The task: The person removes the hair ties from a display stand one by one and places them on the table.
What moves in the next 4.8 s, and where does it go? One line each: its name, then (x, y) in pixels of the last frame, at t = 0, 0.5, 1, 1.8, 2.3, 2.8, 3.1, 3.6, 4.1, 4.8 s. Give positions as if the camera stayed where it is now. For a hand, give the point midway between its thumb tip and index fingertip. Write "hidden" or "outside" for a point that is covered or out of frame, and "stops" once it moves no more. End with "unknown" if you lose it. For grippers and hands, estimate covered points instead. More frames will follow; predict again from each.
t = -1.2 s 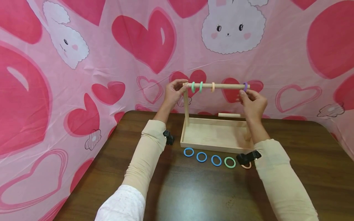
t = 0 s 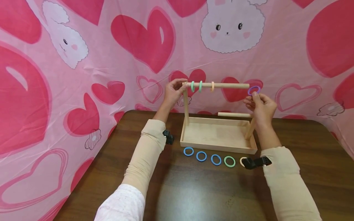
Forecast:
purple hair tie: (254, 90) (255, 100) (252, 112) (249, 140) (252, 161) (249, 174) stops
right hand: (254, 92) (258, 103) (255, 115) (256, 145) (258, 166) (256, 178) (255, 178) (256, 178) (261, 165) (241, 131)

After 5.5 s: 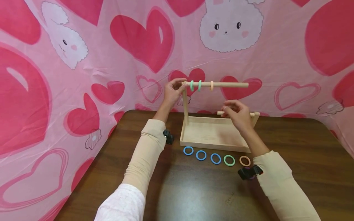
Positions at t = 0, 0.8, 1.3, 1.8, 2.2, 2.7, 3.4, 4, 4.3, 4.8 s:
peach hair tie: (212, 85) (212, 85) (212, 86) (212, 86) (212, 85) (215, 85) (219, 85) (225, 85) (230, 85) (237, 85)
right hand: (224, 105) (215, 95) (213, 88) (212, 87) (211, 87) (213, 86) (218, 86) (224, 85) (229, 86) (235, 86)

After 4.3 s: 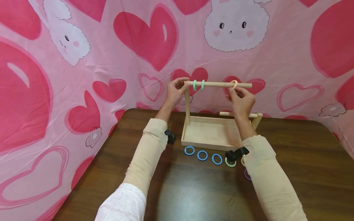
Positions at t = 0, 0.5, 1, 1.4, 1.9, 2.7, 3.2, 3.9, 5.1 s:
peach hair tie: (234, 85) (241, 85) (247, 86) (251, 86) (253, 88) (265, 95) (262, 107) (255, 119) (232, 149)
right hand: (232, 86) (239, 86) (245, 88) (250, 88) (255, 90) (265, 96) (263, 109) (257, 122) (235, 154)

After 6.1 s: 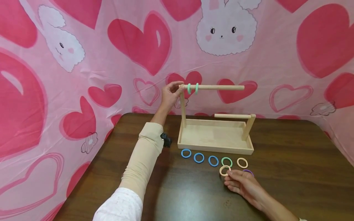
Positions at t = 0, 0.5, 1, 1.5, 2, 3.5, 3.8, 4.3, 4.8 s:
peach hair tie: (225, 171) (229, 175) (232, 178) stops
right hand: (228, 175) (231, 178) (236, 183) (241, 182) (246, 178) (213, 119) (207, 106) (201, 98) (197, 93)

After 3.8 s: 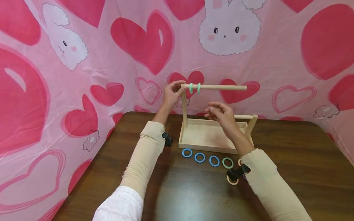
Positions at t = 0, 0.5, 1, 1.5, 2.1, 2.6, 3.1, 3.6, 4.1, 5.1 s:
mint green hair tie: (199, 88) (199, 88) (199, 88) (199, 88) (204, 87) (208, 88) (214, 88) (222, 88) (230, 88) (244, 88)
right hand: (210, 106) (203, 98) (199, 93) (197, 93) (203, 93) (208, 92) (214, 92) (221, 92) (230, 92) (243, 91)

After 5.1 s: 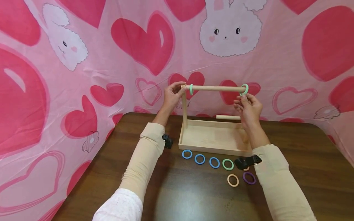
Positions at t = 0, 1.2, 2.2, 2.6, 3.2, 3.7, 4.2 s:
mint green hair tie: (244, 90) (247, 101) (223, 127) (217, 141) (209, 165) (208, 174) (211, 176)
right hand: (244, 93) (248, 105) (227, 130) (222, 146) (215, 169) (212, 177) (217, 179)

